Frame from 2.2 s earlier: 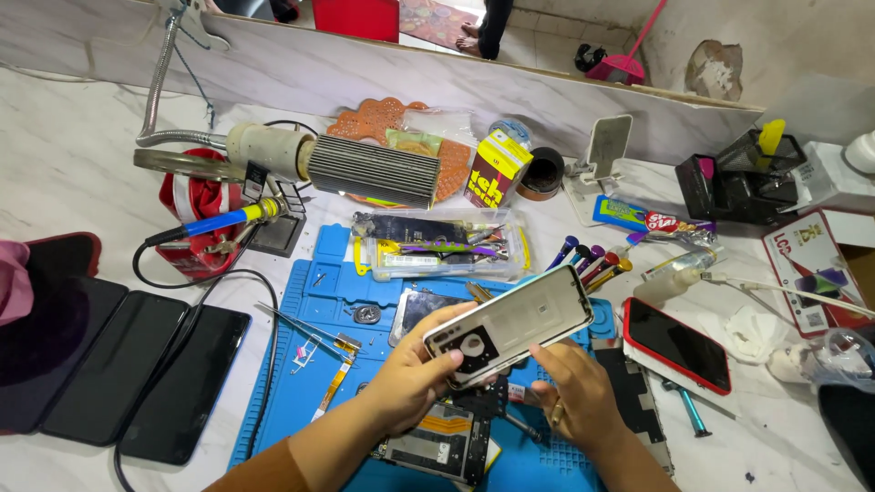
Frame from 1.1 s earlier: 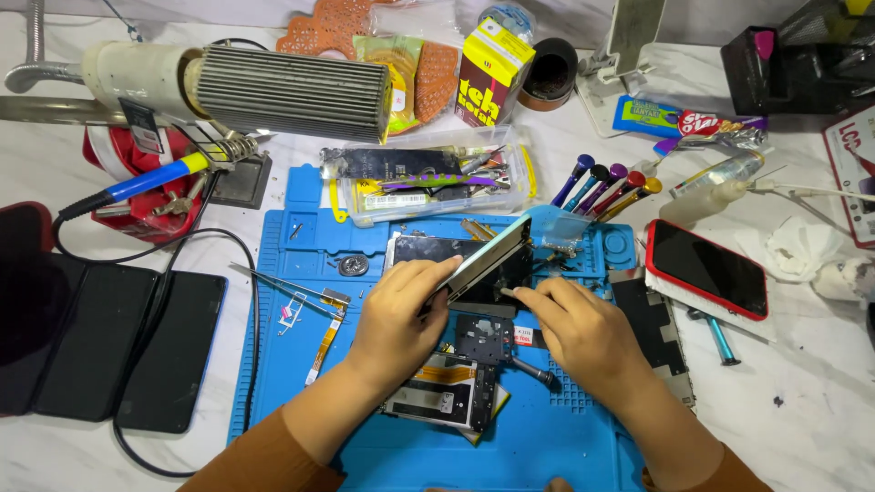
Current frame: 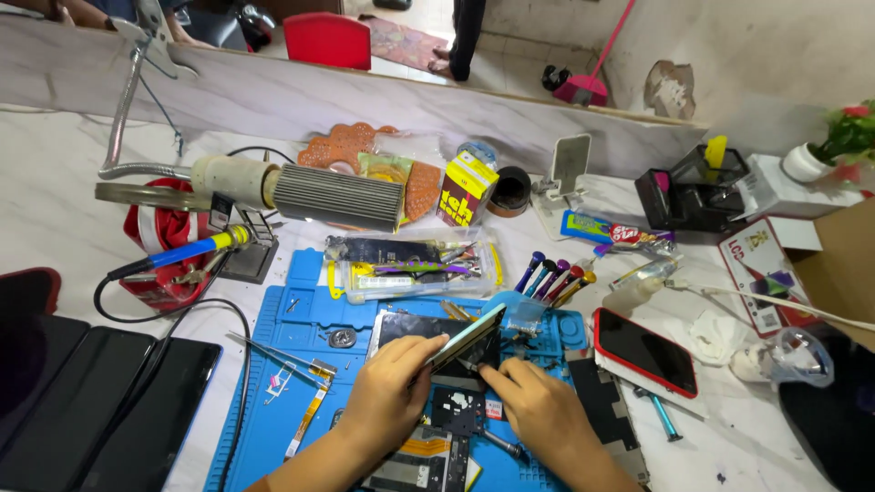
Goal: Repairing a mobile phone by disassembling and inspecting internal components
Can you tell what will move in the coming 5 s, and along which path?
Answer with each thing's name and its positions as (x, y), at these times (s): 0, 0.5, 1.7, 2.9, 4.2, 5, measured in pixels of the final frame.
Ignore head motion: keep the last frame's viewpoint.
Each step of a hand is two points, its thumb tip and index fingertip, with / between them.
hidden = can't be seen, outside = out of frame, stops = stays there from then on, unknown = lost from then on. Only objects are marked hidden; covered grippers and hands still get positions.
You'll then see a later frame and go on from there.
mint-edged phone back cover: (466, 338) (450, 334) (460, 340) (419, 333) (432, 359) (452, 445)
gold-handled craft knife: (474, 368) (481, 371) (589, 436) (603, 347) (498, 368) (555, 374)
left hand: (425, 360)/(445, 335) (417, 357)/(433, 326) (430, 366)/(439, 333) (411, 361)/(445, 305) (428, 376)/(464, 352) (454, 446)/(475, 446)
right hand: (511, 385)/(486, 361) (496, 380)/(484, 362) (589, 445)/(575, 421) (602, 354)/(605, 343) (499, 378)/(494, 363) (539, 365)/(521, 355)

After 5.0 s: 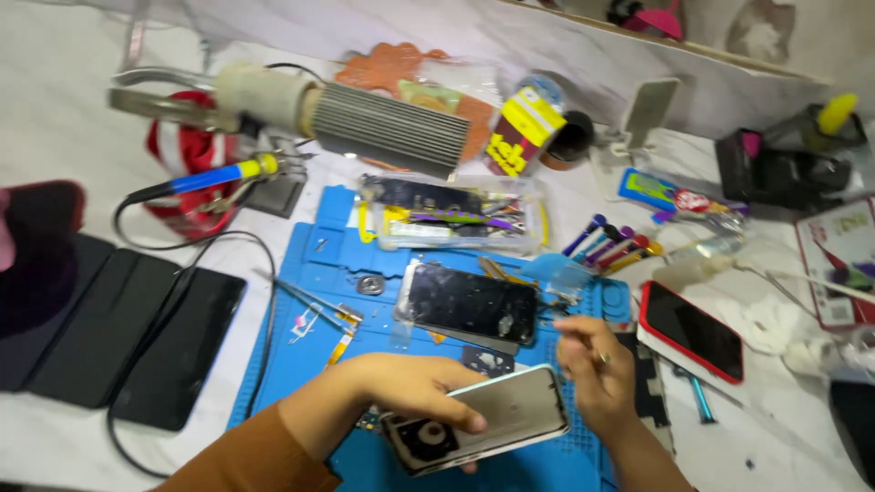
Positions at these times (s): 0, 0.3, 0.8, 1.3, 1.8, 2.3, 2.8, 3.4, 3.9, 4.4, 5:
mint-edged phone back cover: (479, 420) (468, 454) (476, 411) (489, 351) (450, 333) (458, 332) (452, 322) (454, 332) (451, 332) (449, 345) (442, 350)
gold-handled craft knife: (596, 355) (539, 300) (551, 313) hidden hidden hidden (546, 337) (559, 323) (551, 323) (540, 332) (537, 329)
left hand: (483, 425)/(502, 421) (462, 464)/(466, 444) (489, 419)/(495, 409) (490, 348)/(479, 343) (456, 303)/(459, 284) (462, 308)/(468, 287) (453, 311)/(458, 269) (453, 319)/(473, 279) (448, 313)/(457, 265) (425, 302)/(498, 308) (398, 318)/(460, 243)
right hand: (581, 345)/(559, 329) (554, 338)/(551, 312) (546, 340)/(558, 334) (556, 349)/(560, 370) (532, 345)/(541, 344) (531, 345)/(536, 333) (544, 351)/(547, 324) (550, 340)/(559, 306) (545, 340)/(555, 301) (533, 352)/(549, 316) (534, 355)/(549, 326)

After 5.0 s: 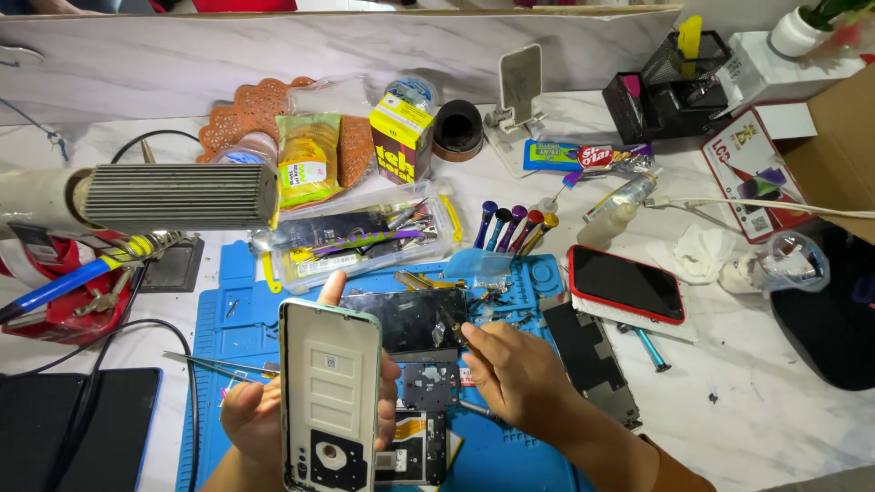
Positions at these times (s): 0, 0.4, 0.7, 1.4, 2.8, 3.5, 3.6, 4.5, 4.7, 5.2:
mint-edged phone back cover: (331, 396) (323, 399) (325, 404) (390, 382) (394, 399) (379, 409) (380, 400) (357, 404) (360, 378) (373, 392)
gold-handled craft knife: (461, 335) (463, 337) (459, 333) (463, 334) (475, 380) (500, 394) (491, 386) (548, 444) (512, 428) (515, 419)
left hand: (254, 385)/(342, 277) (241, 384)/(337, 276) (243, 393)/(338, 281) (342, 346)/(399, 304) (352, 379)/(404, 318) (319, 408)/(408, 331) (333, 400)/(398, 318) (352, 466)/(323, 325) (363, 415)/(325, 300) (364, 419)/(327, 297)
right hand: (468, 360)/(467, 330) (467, 357)/(468, 327) (465, 358)/(464, 328) (473, 353)/(462, 318) (471, 352)/(458, 343) (516, 378)/(508, 367) (499, 377)/(494, 371) (516, 423)/(539, 408) (554, 446)/(548, 413) (473, 418)/(516, 380)

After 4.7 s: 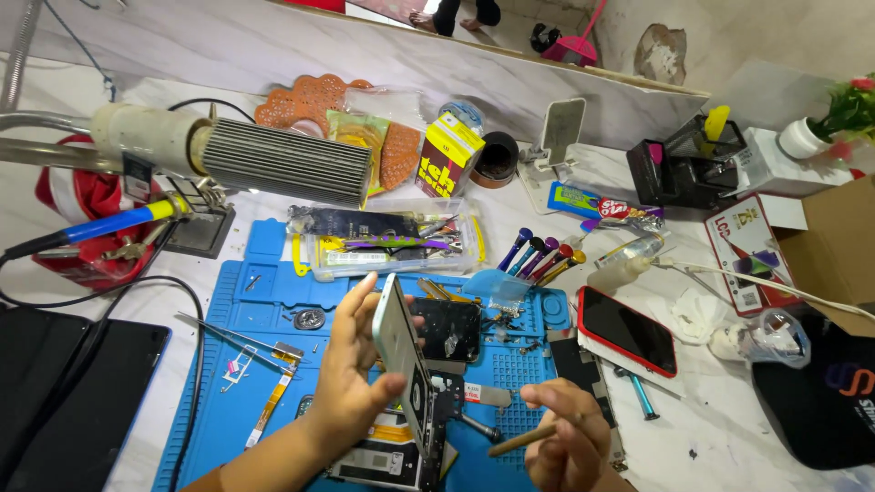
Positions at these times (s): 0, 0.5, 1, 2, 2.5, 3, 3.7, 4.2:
mint-edged phone back cover: (403, 362) (415, 377) (416, 385) (414, 382) (396, 370) (417, 395) (427, 363) (431, 372)
gold-handled craft knife: (533, 436) (530, 430) (519, 442) (522, 432) (528, 446) (530, 406) (517, 422) (510, 427)
left hand: (408, 396)/(376, 283) (411, 399)/(378, 281) (417, 395)/(393, 286) (391, 323)/(414, 307) (354, 310)/(440, 322) (402, 351)/(457, 357) (406, 381)/(425, 308) (410, 393)/(427, 304)
right hand: (569, 459)/(573, 426) (486, 424)/(540, 392) (495, 416)/(479, 378) (499, 441)/(476, 391) (491, 401)/(485, 394) (506, 377)/(514, 364) (476, 386)/(486, 384) (472, 390)/(483, 381)

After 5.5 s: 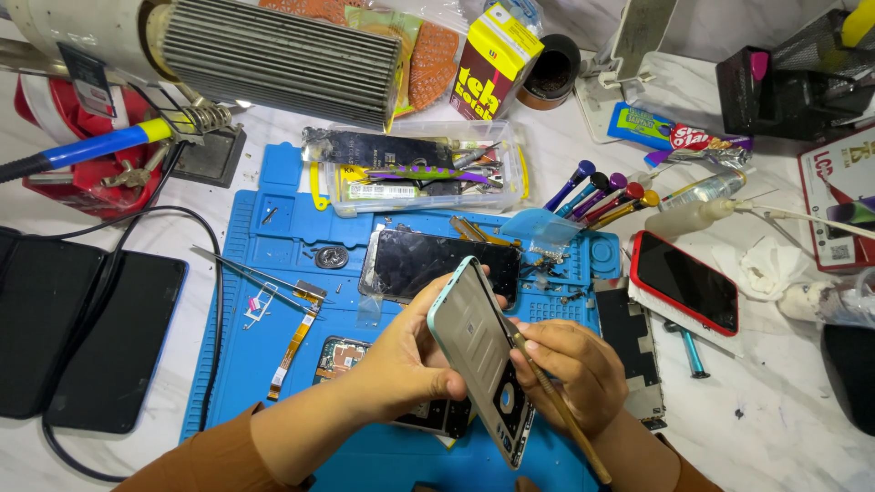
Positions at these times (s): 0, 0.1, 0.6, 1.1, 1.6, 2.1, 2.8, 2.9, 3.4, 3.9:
mint-edged phone back cover: (481, 358) (479, 357) (472, 349) (470, 348) (487, 376) (488, 393) (451, 375) (442, 376) (438, 368) (469, 390)
gold-handled craft knife: (558, 403) (557, 404) (555, 406) (553, 407) (554, 404) (566, 404) (562, 407) (567, 417) (562, 402) (594, 379)
left hand: (455, 389)/(482, 274) (451, 386)/(479, 268) (444, 378)/(474, 266) (439, 369)/(470, 260) (462, 393)/(491, 289) (456, 397)/(516, 327) (417, 304)/(514, 361) (414, 292)/(515, 359) (411, 276)/(518, 327) (442, 312)/(529, 389)
right hand: (514, 355)/(530, 350) (513, 354)/(527, 352) (511, 360)/(524, 355) (509, 358)/(523, 356) (513, 351)/(525, 349) (527, 352)/(538, 350) (538, 386)/(552, 378) (537, 388)/(552, 381) (535, 375)/(551, 379) (547, 339)/(543, 330)

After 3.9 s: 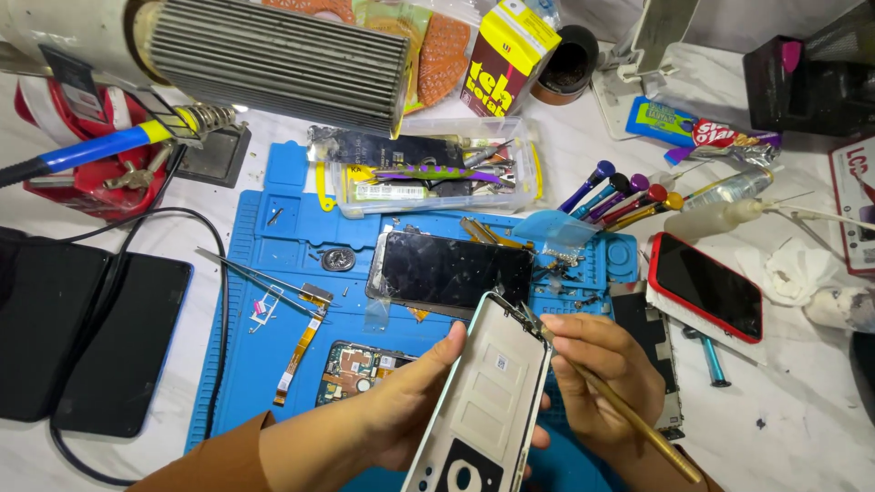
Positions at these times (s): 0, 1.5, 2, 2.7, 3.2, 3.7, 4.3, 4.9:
mint-edged phone back cover: (481, 407) (499, 414) (501, 413) (483, 404) (481, 398) (483, 401) (480, 396) (494, 403)
gold-handled craft knife: (615, 402) (616, 418) (604, 417) (609, 409) (611, 414) (611, 415) (621, 418) (622, 419)
left hand: (454, 325)/(544, 406) (480, 347)/(550, 404) (480, 353)/(541, 355) (461, 331)/(535, 393) (455, 331)/(532, 378) (455, 334)/(527, 357) (453, 332)/(530, 376) (472, 369)/(521, 327)
right hand: (565, 357)/(561, 347) (547, 368)/(543, 364) (545, 363)/(538, 362) (556, 353)/(544, 359) (564, 360)/(552, 363) (564, 359)/(550, 364) (571, 366)/(560, 369) (574, 367)/(566, 366)

